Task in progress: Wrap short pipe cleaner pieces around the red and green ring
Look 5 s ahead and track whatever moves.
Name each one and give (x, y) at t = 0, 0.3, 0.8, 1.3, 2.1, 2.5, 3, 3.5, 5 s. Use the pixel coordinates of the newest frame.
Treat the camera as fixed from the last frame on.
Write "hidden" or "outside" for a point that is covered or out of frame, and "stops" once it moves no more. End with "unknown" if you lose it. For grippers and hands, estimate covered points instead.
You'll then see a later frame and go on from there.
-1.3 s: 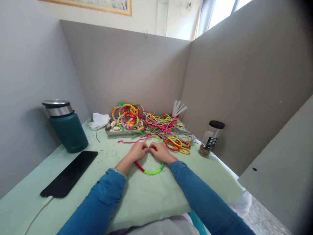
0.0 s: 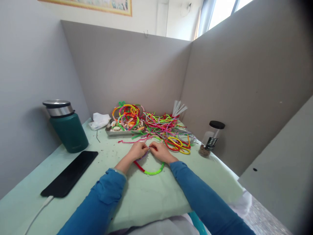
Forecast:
short purple pipe cleaner: (146, 154) (146, 154) (146, 154) (147, 152) (147, 153) (147, 153) (148, 155) (142, 151) (142, 140)

